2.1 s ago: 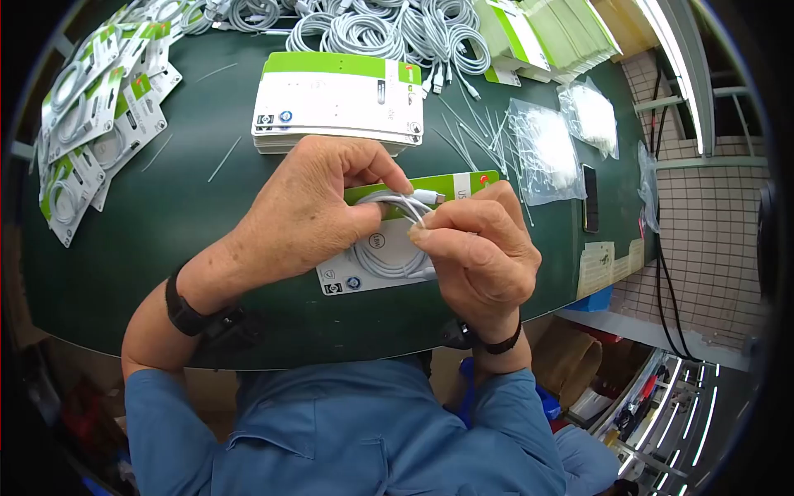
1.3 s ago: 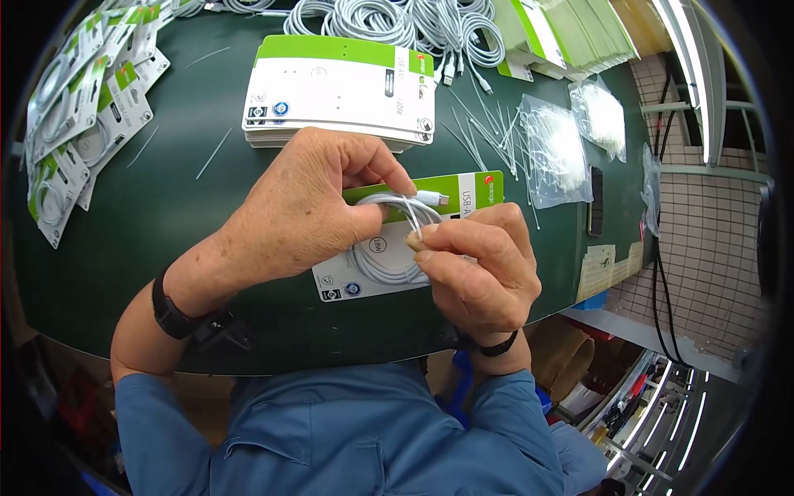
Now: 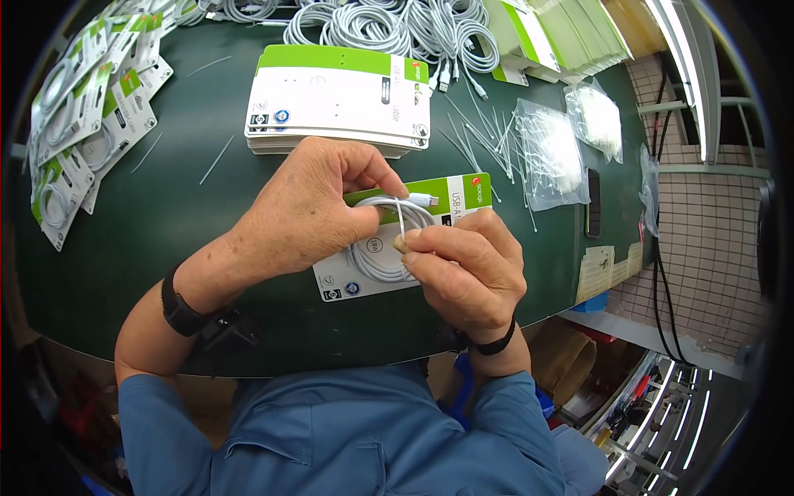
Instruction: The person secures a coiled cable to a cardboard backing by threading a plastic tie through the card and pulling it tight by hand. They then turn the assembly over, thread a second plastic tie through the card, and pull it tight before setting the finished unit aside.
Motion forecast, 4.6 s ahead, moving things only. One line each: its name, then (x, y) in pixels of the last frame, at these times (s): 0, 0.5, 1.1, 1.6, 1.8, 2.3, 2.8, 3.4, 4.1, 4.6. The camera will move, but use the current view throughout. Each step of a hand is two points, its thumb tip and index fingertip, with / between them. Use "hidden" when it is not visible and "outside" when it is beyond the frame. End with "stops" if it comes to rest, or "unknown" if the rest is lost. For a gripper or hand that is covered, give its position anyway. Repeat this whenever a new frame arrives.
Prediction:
green and white backing card: (402, 237) (400, 246) (395, 249) (394, 250) (393, 249) (393, 249) (394, 248) (409, 247) (421, 246) (416, 260)
coiled white USB cable: (388, 239) (386, 248) (385, 250) (383, 251) (384, 250) (382, 251) (383, 250) (383, 253) (391, 253) (389, 263)
white plastic zip tie: (401, 219) (406, 225) (407, 228) (402, 229) (402, 228) (399, 229) (398, 226) (382, 221) (389, 221) (398, 241)
left hand: (376, 216)/(396, 200) (382, 224)/(397, 211) (379, 227)/(393, 215) (379, 229)/(390, 218) (378, 228)/(390, 217) (377, 227)/(391, 219) (377, 225)/(392, 217) (370, 226)/(391, 211) (387, 227)/(399, 208) (371, 253)/(408, 229)
right hand: (409, 252)/(411, 258) (411, 256)/(410, 246) (412, 253)/(415, 253) (403, 257)/(411, 259) (404, 261)/(411, 265) (399, 263)/(402, 268) (403, 246)/(400, 246) (488, 195)/(504, 178) (457, 221)/(409, 192) (409, 208)/(413, 195)

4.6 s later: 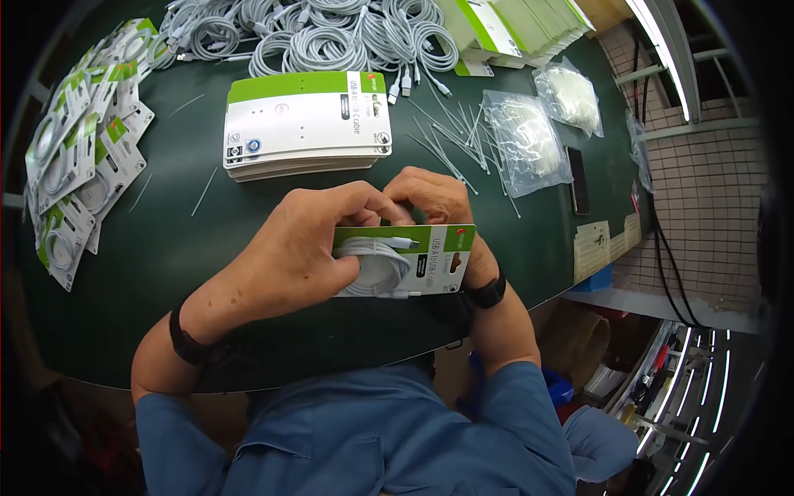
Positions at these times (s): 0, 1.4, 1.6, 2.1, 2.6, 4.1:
green and white backing card: (395, 260) (397, 259) (403, 259) (396, 261) (376, 220) (382, 188)
coiled white USB cable: (370, 267) (383, 262) (390, 262) (381, 261) (353, 234) (363, 221)
white plastic zip tie: (376, 244) (378, 206) (383, 209) (374, 204) (351, 183) hidden
left hand: (352, 259)/(383, 232) (361, 268)/(382, 244) (360, 259)/(390, 240) (349, 255)/(387, 235) (333, 227)/(341, 198) (364, 202)/(357, 170)
right hand: (386, 212)/(387, 200) (372, 222)/(374, 232) (378, 220)/(380, 232) (371, 214)/(371, 225) (465, 154)/(467, 147) (382, 207)/(367, 195)

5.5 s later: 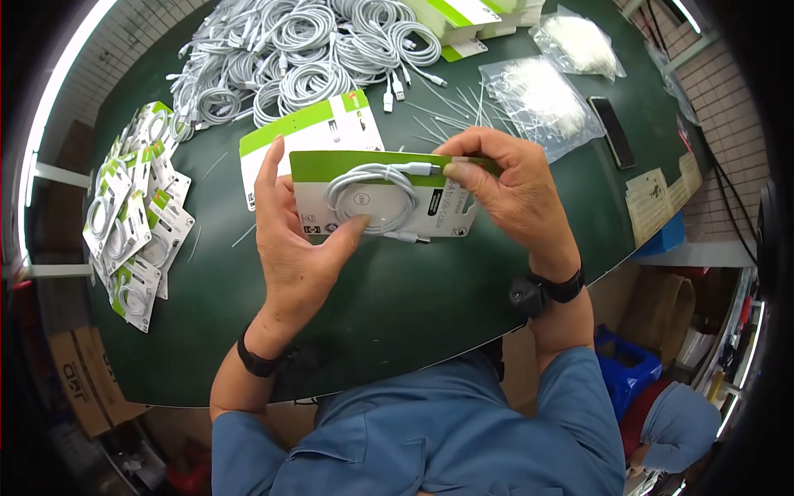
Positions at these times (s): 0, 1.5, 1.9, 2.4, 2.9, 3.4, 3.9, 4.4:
green and white backing card: (387, 196) (401, 208) (400, 210) (398, 209) (401, 208) (310, 156) (250, 137) (254, 161)
coiled white USB cable: (371, 200) (404, 215) (403, 214) (397, 210) (401, 211) (307, 171) (261, 145) hidden
white plastic zip tie: hidden hidden hidden hidden hidden hidden (459, 142) (474, 110)
left hand: (354, 211)/(301, 138) (381, 213)/(363, 156) (388, 204)/(393, 181) (387, 198)/(392, 172) (393, 200)/(397, 177) (267, 183)/(267, 146) (221, 176)/(213, 143) (235, 186)/(235, 152)
right hand: (445, 174)/(436, 159) (413, 192)/(408, 171) (407, 186)/(413, 151) (403, 186)/(399, 174) (414, 163)/(403, 141) (463, 153)/(471, 145) (462, 146)/(470, 145) (472, 116)/(476, 114)

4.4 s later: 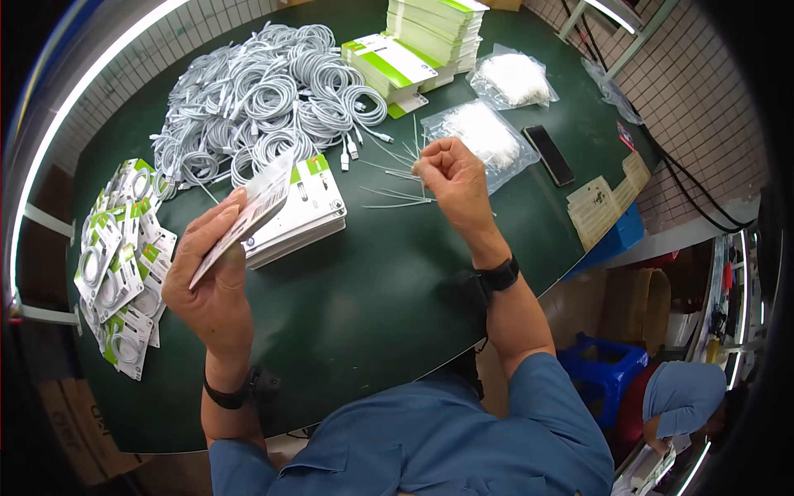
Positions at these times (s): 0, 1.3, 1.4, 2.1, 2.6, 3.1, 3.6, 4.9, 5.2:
green and white backing card: (248, 217) (302, 223) (302, 223) (306, 227) (308, 228) (307, 232) (320, 307) (334, 253) (330, 248)
white plastic zip tie: hidden (264, 195) (264, 195) (275, 190) (287, 188) (292, 190) (268, 254) hidden hidden
white plastic zip tie: (418, 159) (374, 207) (372, 208) (400, 266) (390, 259) (372, 277) (406, 298) (345, 263) (344, 268)
left hand: (236, 236)/(232, 209) (322, 255)/(302, 248) (323, 255)/(303, 248) (329, 257)/(308, 254) (333, 262)/(313, 257) (339, 268)/(317, 259) (341, 329)/(339, 323) (321, 254)/(311, 210) (317, 251)/(309, 209)
right hand: (417, 164)/(420, 162) (380, 210)/(379, 200) (380, 209)/(380, 198) (370, 271)/(380, 259) (366, 268)/(371, 252) (363, 273)/(355, 264) (389, 320)/(381, 306) (343, 244)/(336, 246) (339, 252)/(337, 254)

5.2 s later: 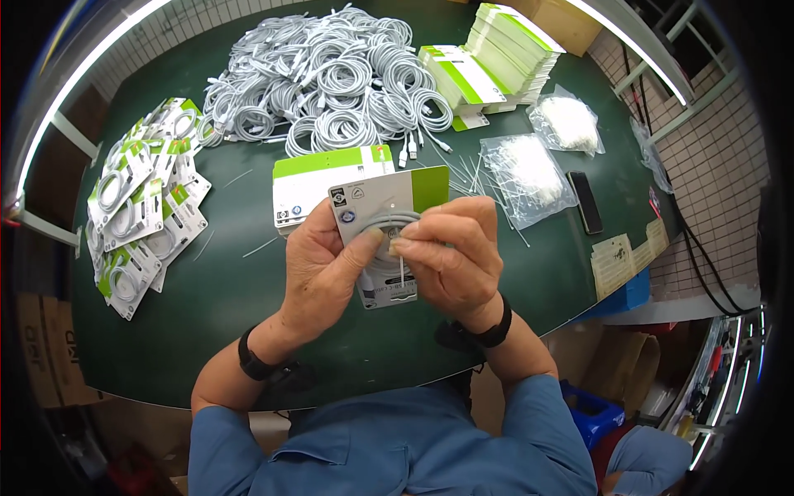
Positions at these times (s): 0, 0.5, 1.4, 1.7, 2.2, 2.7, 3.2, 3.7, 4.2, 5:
green and white backing card: (390, 238) (392, 238) (402, 252) stops
coiled white USB cable: (391, 241) (395, 242) (400, 252) stops
white plastic zip tie: (401, 260) (403, 273) (422, 252) (422, 217) (418, 238) (412, 247) stops
left hand: (377, 238)/(378, 195) (372, 233)/(375, 192) (385, 239)/(389, 205) (390, 241)/(395, 209) (389, 240)/(395, 207) (387, 238)/(393, 204) (390, 243)/(396, 209) stops
right hand: (397, 244)/(401, 245) (390, 286)/(407, 285) (406, 256)/(431, 252) (418, 224)/(424, 215) (419, 254)/(414, 248) (417, 245)/(419, 241) (417, 239)/(423, 233) (421, 229)/(427, 221) (421, 229)/(428, 222) (416, 237)/(421, 229)

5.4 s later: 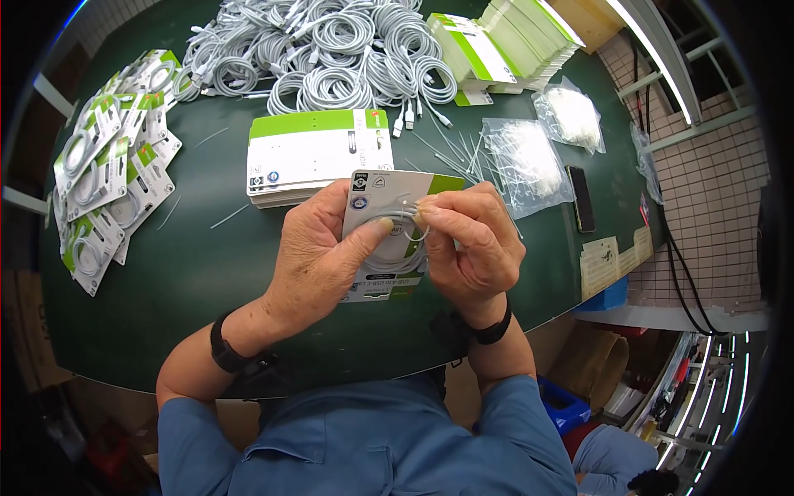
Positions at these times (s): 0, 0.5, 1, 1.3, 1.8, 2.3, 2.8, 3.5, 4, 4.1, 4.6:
green and white backing card: (395, 237) (393, 240) (393, 238) (394, 239) (391, 234) (384, 240) (403, 217) (412, 230) (426, 250) (427, 250) (417, 258)
coiled white USB cable: (392, 242) (391, 244) (391, 242) (393, 245) (390, 242) (381, 248) (401, 232) (410, 242) (420, 259) (421, 262) (412, 269)
white plastic zip tie: (414, 237) (413, 239) (416, 237) (416, 241) (410, 235) (397, 240) hidden hidden hidden hidden hidden
left hand: (385, 226)/(394, 191) (387, 226)/(395, 193) (387, 226)/(394, 193) (388, 228)/(395, 195) (387, 229)/(393, 198) (383, 229)/(387, 204) (402, 220)/(402, 192) (417, 226)/(414, 199) (429, 254)/(429, 231) (430, 255)/(431, 231) (438, 264)/(429, 225)

